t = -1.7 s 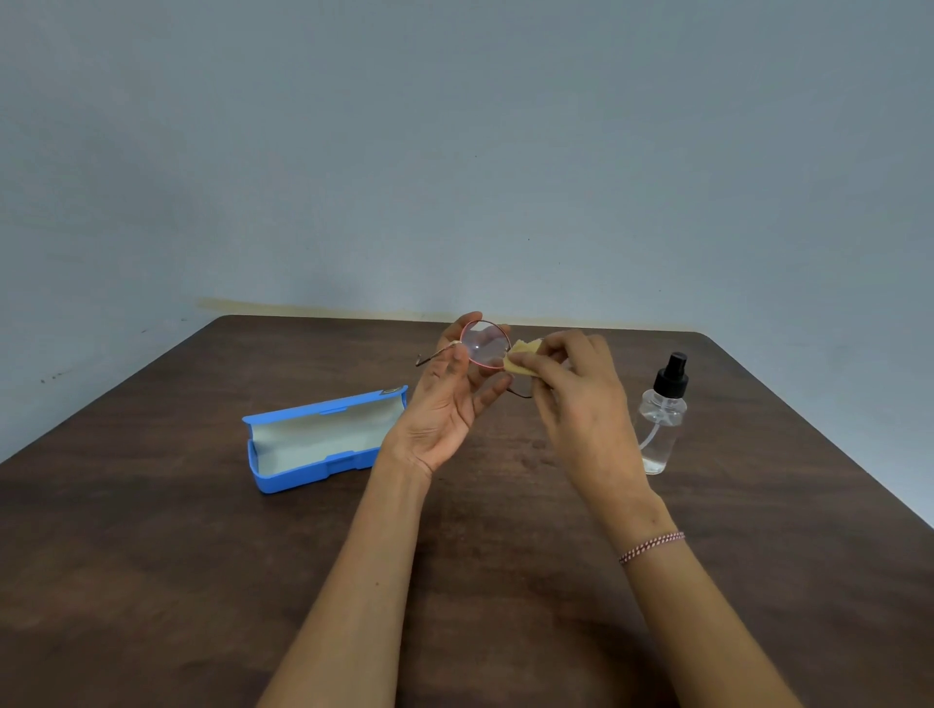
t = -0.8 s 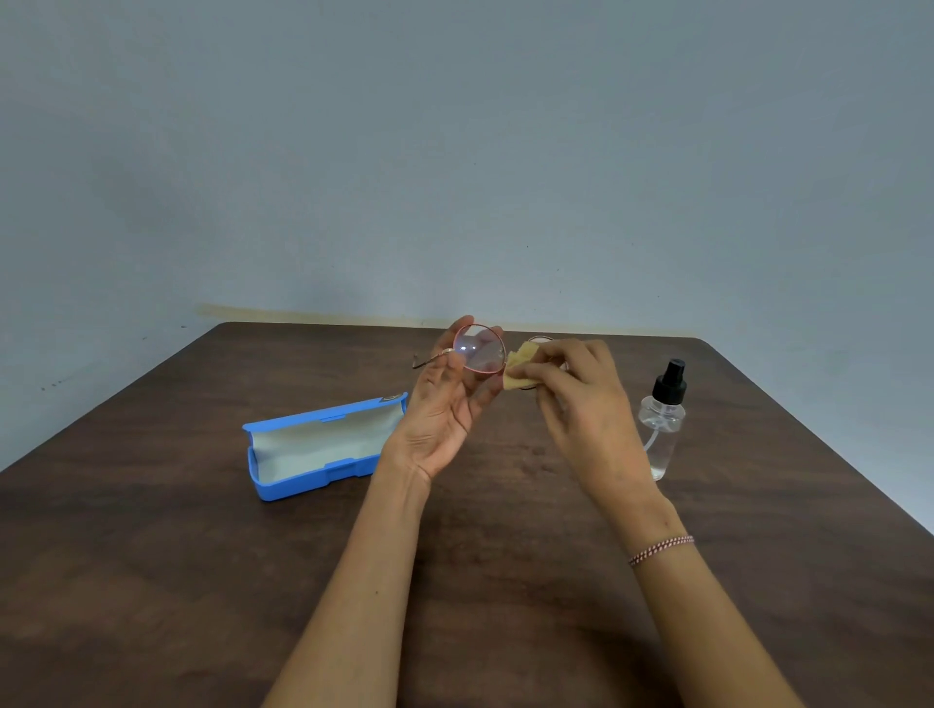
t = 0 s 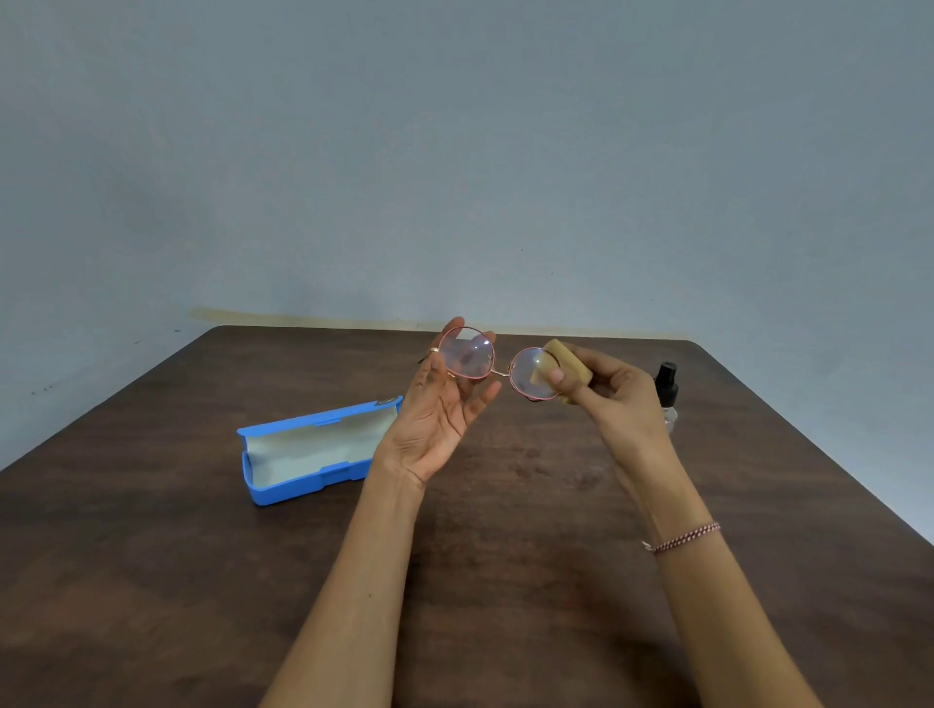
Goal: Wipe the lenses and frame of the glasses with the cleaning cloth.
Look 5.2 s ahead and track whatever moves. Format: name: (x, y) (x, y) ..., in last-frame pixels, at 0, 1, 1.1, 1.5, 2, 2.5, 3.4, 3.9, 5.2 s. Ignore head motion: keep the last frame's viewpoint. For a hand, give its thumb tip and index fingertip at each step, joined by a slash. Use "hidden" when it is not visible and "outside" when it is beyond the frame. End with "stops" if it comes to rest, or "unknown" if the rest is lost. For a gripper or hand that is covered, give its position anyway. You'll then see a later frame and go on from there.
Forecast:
round wire-frame glasses: (502, 369) (504, 369) (504, 369) (491, 373) (482, 368) (486, 368) (482, 370) (475, 360) (464, 366)
yellow cleaning cloth: (563, 363) (561, 370) (559, 372) (550, 378) (534, 368) (515, 366) (512, 373) (517, 370) (502, 385)
left hand: (452, 349)/(470, 319) (522, 377)/(537, 356) (528, 381)/(541, 365) (512, 391)/(537, 363) (507, 386)/(529, 353) (509, 384)/(528, 354) (507, 386)/(521, 352) (495, 368)/(512, 347) (490, 379)/(501, 346)
right hand: (548, 371)/(553, 344) (555, 369)/(552, 345) (552, 370)/(548, 348) (540, 377)/(536, 356) (528, 378)/(528, 342) (522, 385)/(508, 352) (521, 388)/(509, 364) (525, 384)/(514, 361) (514, 399)/(497, 376)

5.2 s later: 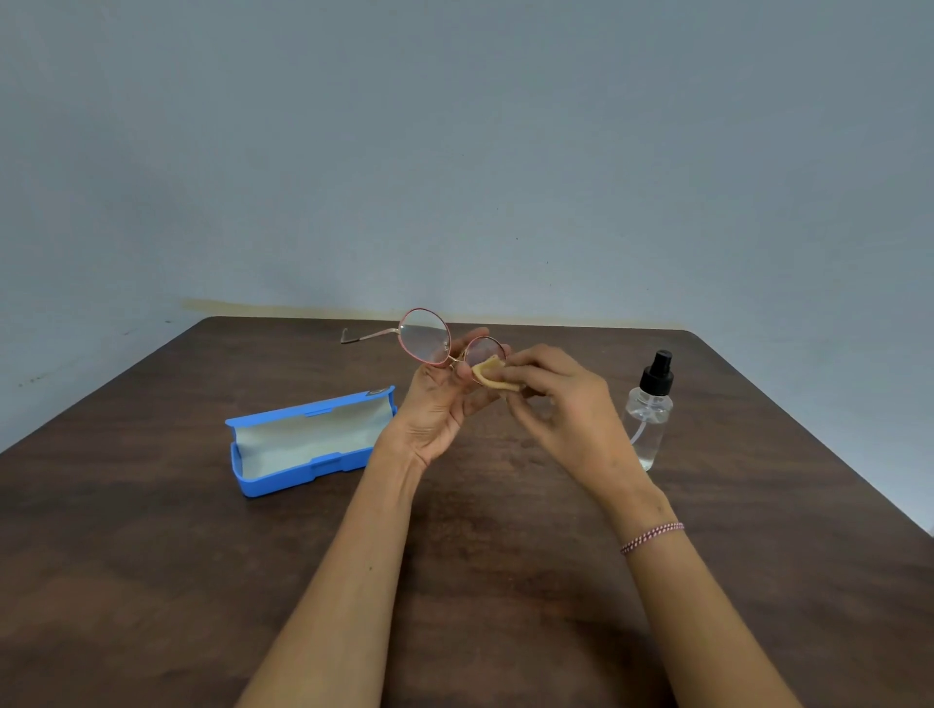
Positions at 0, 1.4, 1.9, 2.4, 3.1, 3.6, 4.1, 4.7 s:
round wire-frame glasses: (455, 355) (474, 351) (469, 335) (479, 349) (481, 375) (472, 374) (479, 372) (479, 368)
yellow cleaning cloth: (495, 374) (519, 359) (528, 378) (541, 373) (545, 375) (540, 369) stops
left hand: (482, 367)/(494, 334) (499, 362)/(505, 339) (478, 347)/(494, 325) (493, 357)/(510, 337) (512, 385)/(509, 368) (504, 384)/(499, 367) (507, 385)/(508, 367) (505, 385)/(507, 363)
right hand: (507, 388)/(489, 365) (528, 375)/(517, 348) (536, 380)/(539, 367) (540, 370)/(539, 360) (542, 373)/(549, 360) (557, 388)/(543, 362) (544, 374)/(547, 360) (545, 366)/(543, 362)

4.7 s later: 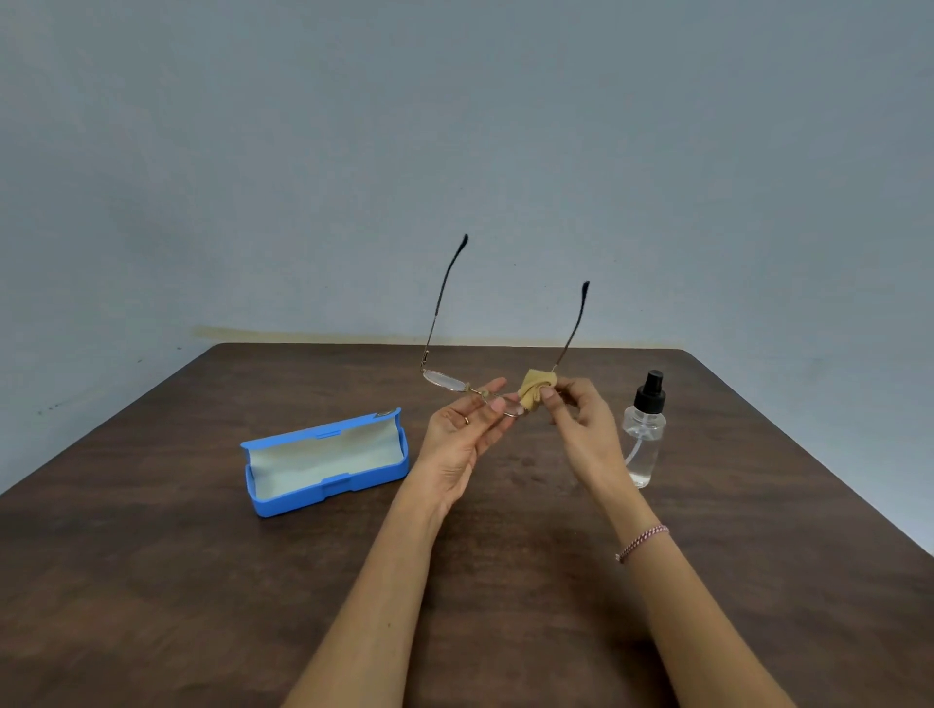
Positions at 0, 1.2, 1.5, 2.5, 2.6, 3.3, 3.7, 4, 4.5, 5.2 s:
yellow cleaning cloth: (536, 387) (558, 371) (514, 402) (527, 389) (541, 381) (587, 339) (554, 364) (569, 355) (529, 386) (545, 392)
left hand: (505, 406)/(507, 385) (477, 399)/(496, 390) (484, 394)/(496, 383) (485, 399)/(499, 389) (485, 400)/(503, 393) (470, 394)/(495, 395) (464, 389)/(487, 386) (471, 396)/(495, 395) (480, 395)/(495, 387) (458, 384)/(466, 368)
right hand: (543, 387)/(540, 383) (563, 363)/(554, 372) (519, 398)/(516, 399) (533, 387)/(537, 381) (546, 375)/(550, 372) (593, 341)/(595, 336) (558, 357)/(563, 354) (576, 348)/(582, 344) (531, 384)/(537, 377) (549, 390)/(546, 390)

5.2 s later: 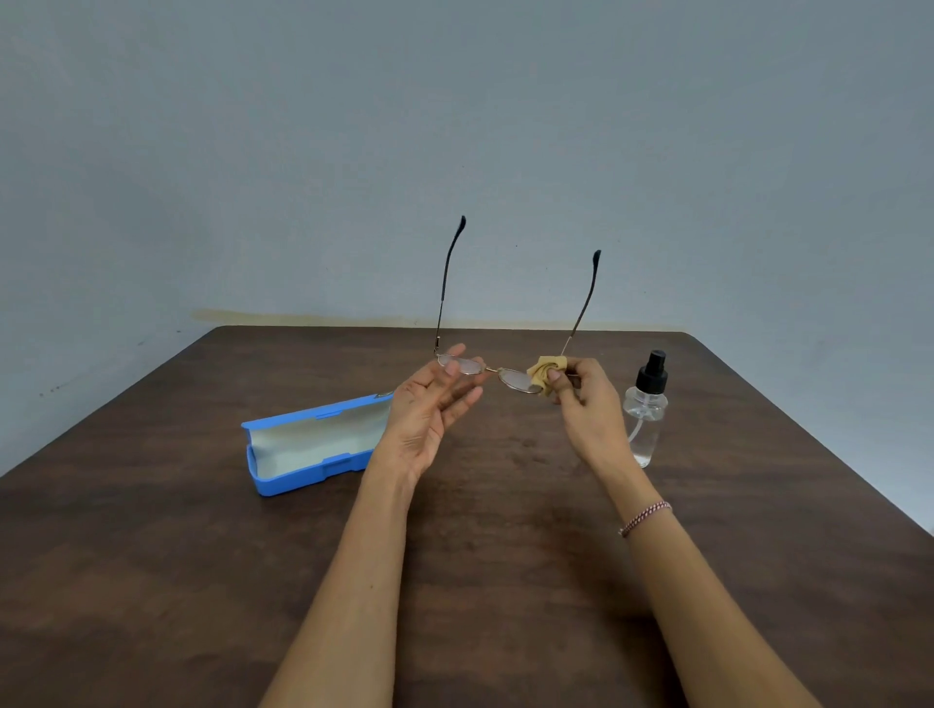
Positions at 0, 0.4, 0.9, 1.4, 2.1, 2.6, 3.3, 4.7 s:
round wire-frame glasses: (493, 369) (507, 372) (512, 370) (508, 370) (521, 390) (524, 394) (534, 413) (533, 412)
yellow cleaning cloth: (547, 372) (558, 365) (498, 356) (460, 360) (469, 356) (467, 360) (496, 316) (495, 318)
left hand: (459, 363)/(467, 348) (484, 378)/(479, 359) (491, 387)/(479, 363) (493, 386)/(485, 362) (508, 402)/(502, 379) (507, 409)/(506, 391) (525, 429)/(520, 404) (521, 429)/(517, 402)
right hand: (551, 370)/(547, 370) (565, 365)/(572, 355) (502, 362)/(505, 347) (468, 362)/(466, 347) (475, 354)/(481, 341) (471, 359)/(473, 347) (504, 318)/(511, 304) (502, 318)/(508, 307)

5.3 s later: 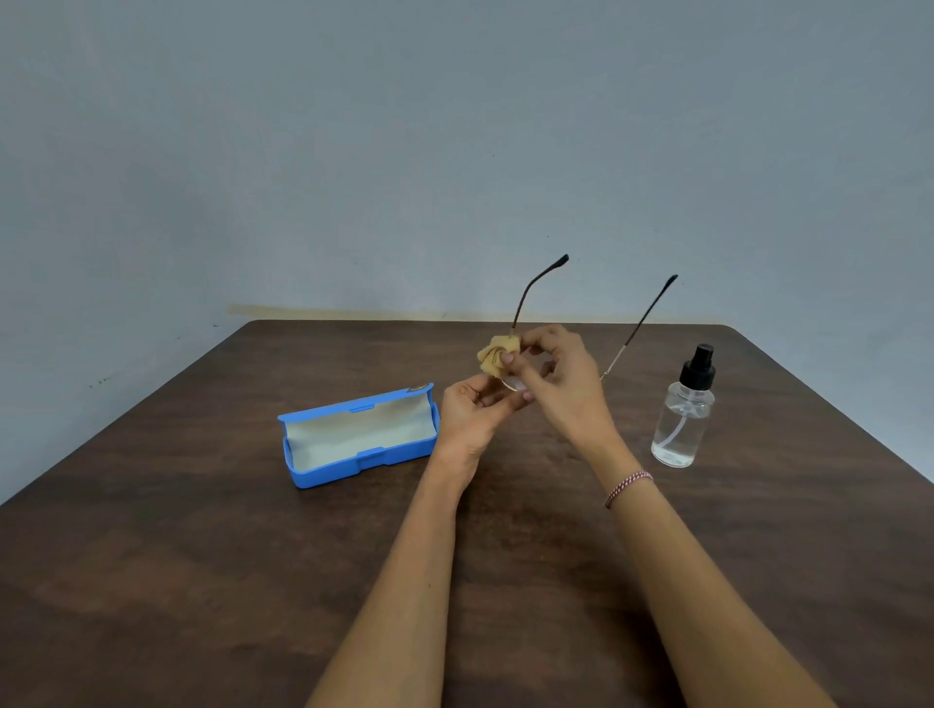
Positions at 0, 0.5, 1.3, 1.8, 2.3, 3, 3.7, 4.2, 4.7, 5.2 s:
round wire-frame glasses: (547, 377) (540, 376) (517, 368) (490, 356) (497, 356) (495, 356) (496, 357) (502, 354) (512, 361) (514, 368)
yellow cleaning cloth: (499, 355) (504, 351) (516, 339) (488, 361) (519, 336) (603, 294) (490, 362) (483, 360) (524, 320) (576, 296)
left hand: (534, 393)/(526, 373) (537, 398)/(520, 375) (527, 384)/(496, 350) (503, 382)/(486, 346) (509, 380)/(483, 339) (508, 380)/(478, 341) (510, 375)/(487, 343) (510, 377)/(493, 349) (521, 381)/(490, 347) (525, 385)/(491, 350)
right hand: (501, 353)/(504, 350) (508, 347)/(513, 341) (517, 333)/(522, 335) (487, 365)/(494, 363) (522, 336)/(524, 343) (602, 306)/(600, 310) (498, 367)/(497, 351) (488, 366)/(489, 357) (528, 321)/(532, 318) (582, 302)/(578, 294)

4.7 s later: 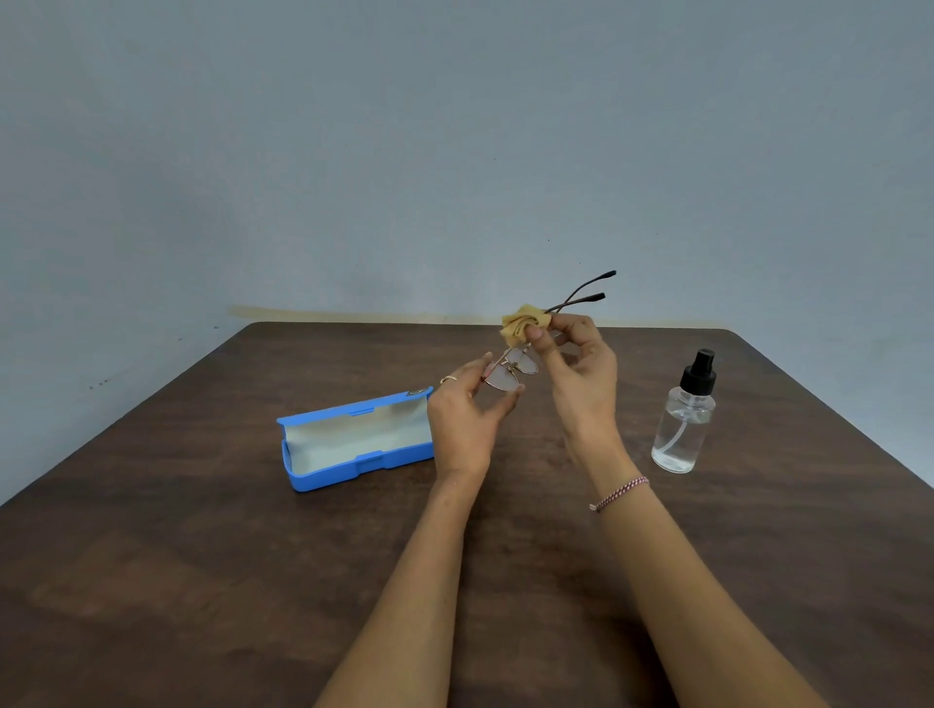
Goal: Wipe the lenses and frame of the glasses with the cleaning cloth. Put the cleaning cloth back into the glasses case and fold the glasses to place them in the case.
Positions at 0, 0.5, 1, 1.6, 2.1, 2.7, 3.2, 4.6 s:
round wire-frame glasses: (512, 365) (514, 372) (512, 372) (524, 374) (562, 441) (551, 469) stops
yellow cleaning cloth: (524, 324) (576, 301) (600, 292) (537, 531) (534, 526) (534, 526) (534, 526) (489, 519)
left hand: (521, 385)/(490, 351) (526, 389)/(491, 354) (520, 386)/(481, 357) (524, 384)/(497, 371) (537, 425)/(538, 438) (532, 440)/(504, 463) (532, 430)/(499, 468) (480, 495)/(479, 504)
right hand: (528, 325)/(532, 322) (582, 307)/(579, 298) (606, 299)/(605, 296) (536, 525)/(540, 509) (635, 426)/(639, 414) (610, 465)/(605, 453) (619, 454)/(608, 451) (531, 491)/(535, 473)

